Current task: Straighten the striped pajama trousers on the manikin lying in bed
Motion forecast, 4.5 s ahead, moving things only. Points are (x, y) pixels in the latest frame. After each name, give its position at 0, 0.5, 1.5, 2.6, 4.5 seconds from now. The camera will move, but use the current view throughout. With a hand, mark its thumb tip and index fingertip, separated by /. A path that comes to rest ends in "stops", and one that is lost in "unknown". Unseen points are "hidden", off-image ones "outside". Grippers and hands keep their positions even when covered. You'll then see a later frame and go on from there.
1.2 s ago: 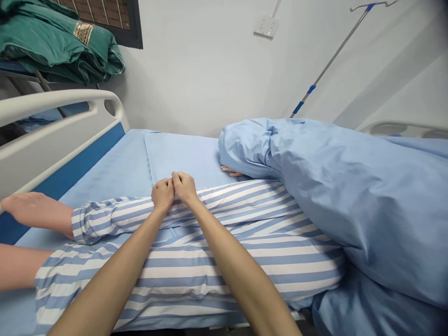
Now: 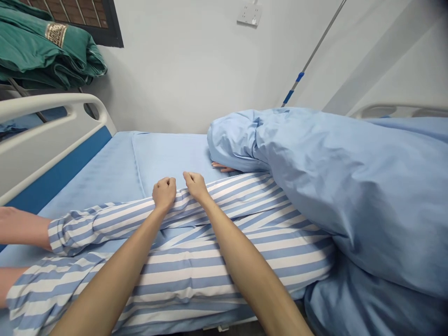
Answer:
blue and white striped pajama trousers: (189, 245) (190, 243) (200, 241) (204, 247) (182, 248)
left hand: (171, 180)/(173, 189) (190, 174)/(194, 182) (209, 171)/(211, 180) (225, 171)/(226, 179) (79, 250)/(94, 239)
right hand: (185, 170)/(189, 183) (196, 165)/(199, 176) (213, 162)/(214, 173) (241, 163)/(234, 170) (50, 259)/(52, 279)

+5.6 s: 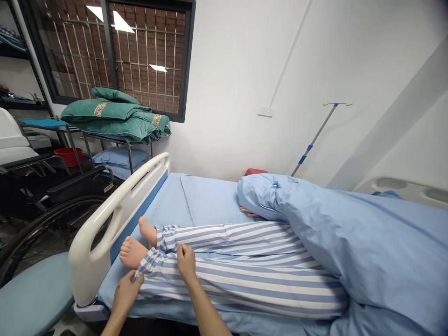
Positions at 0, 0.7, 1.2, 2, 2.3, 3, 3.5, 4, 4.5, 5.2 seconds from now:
left hand: (142, 274)/(141, 277) (176, 249)/(178, 257) (176, 252)/(177, 252) (187, 242)/(189, 250) (188, 244)/(188, 254) (201, 245)/(202, 255) (203, 247)/(203, 258) (219, 246)/(220, 256) (219, 248)/(220, 259) (225, 251)/(224, 257)
right hand: (179, 244)/(179, 257) (180, 244)/(178, 256) (180, 244)/(179, 256) (191, 240)/(184, 249) (201, 242)/(196, 255) (206, 244)/(199, 252) (219, 246)/(214, 258) (224, 246)/(218, 254) (228, 246)/(222, 256) (233, 248)/(227, 257)

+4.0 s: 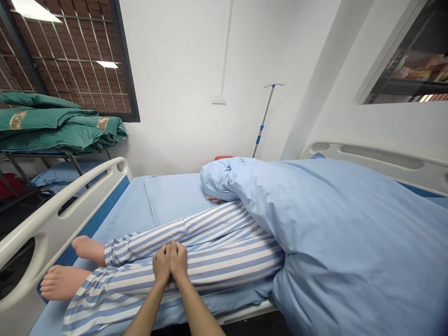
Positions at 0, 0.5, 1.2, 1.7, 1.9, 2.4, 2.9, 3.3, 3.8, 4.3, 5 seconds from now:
left hand: (171, 243)/(173, 253) (171, 245)/(173, 255) (179, 246)/(180, 251) (179, 244)/(181, 254) (180, 242)/(182, 251) (194, 245)/(196, 249) (196, 245)/(198, 252) (206, 235)/(209, 246) (209, 242)/(211, 250) (217, 236)/(219, 248) (220, 240)/(223, 249)
right hand: (174, 242)/(169, 252) (178, 240)/(174, 252) (183, 240)/(178, 252) (196, 238)/(195, 251) (198, 238)/(197, 252) (200, 236)/(196, 248) (207, 239)/(204, 249) (212, 236)/(207, 247) (216, 236)/(214, 247) (224, 237)/(220, 247) (227, 234)/(224, 244)

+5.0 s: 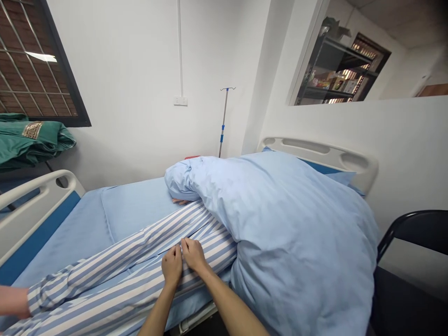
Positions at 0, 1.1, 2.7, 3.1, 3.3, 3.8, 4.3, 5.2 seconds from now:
blue and white striped pajama trousers: (139, 267) (141, 266) (143, 267) (145, 268) (144, 269) (144, 269) (143, 272) (143, 278)
left hand: (178, 247)/(182, 255) (187, 242)/(191, 247) (198, 239)/(202, 243) (203, 229)/(207, 237) (202, 230)/(207, 237) (204, 232)/(208, 241) (155, 259)/(156, 272) (60, 331)/outside
right hand: (183, 239)/(182, 249) (193, 232)/(190, 243) (202, 231)/(200, 241) (206, 228)/(203, 239) (205, 228)/(202, 238) (212, 228)/(211, 237) (210, 231)/(210, 238) (210, 232)/(210, 237)

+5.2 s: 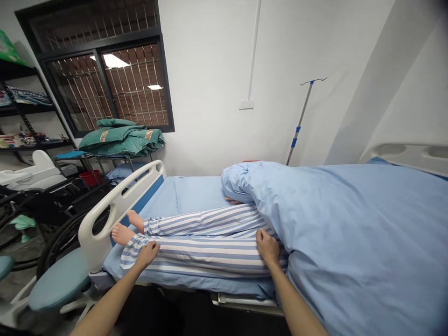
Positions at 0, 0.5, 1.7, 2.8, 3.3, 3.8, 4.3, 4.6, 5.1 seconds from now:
blue and white striped pajama trousers: (199, 240) (200, 236) (190, 236) (195, 237) (200, 234) (198, 235) stops
left hand: (158, 244)/(157, 252) (160, 223)/(159, 232) (159, 230)/(162, 233) (165, 232)/(166, 234) (169, 223)/(171, 229) (169, 228)/(171, 233) (172, 226)/(174, 231) stops
right hand: (258, 231)/(258, 237) (257, 232)/(259, 238) (159, 227)/(157, 235) (167, 228)/(165, 236) (172, 225)/(167, 232) (172, 224)/(169, 231) (174, 224)/(170, 231) stops

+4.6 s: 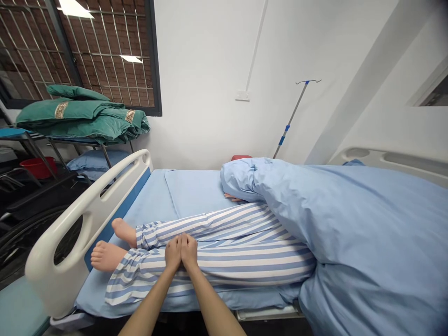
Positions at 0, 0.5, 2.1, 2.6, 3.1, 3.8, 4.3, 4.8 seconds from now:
left hand: (180, 235)/(184, 242) (180, 238)/(183, 244) (192, 238)/(192, 243) (195, 230)/(197, 239) (199, 236)/(201, 242) (202, 236)/(204, 244) (209, 238)/(210, 242) (210, 237)/(211, 247)
right hand: (185, 233)/(179, 243) (184, 233)/(180, 243) (196, 235)/(192, 244) (202, 234)/(195, 243) (205, 233)/(199, 241) (209, 235)/(204, 244) (215, 232)/(209, 242) (219, 235)/(216, 245)

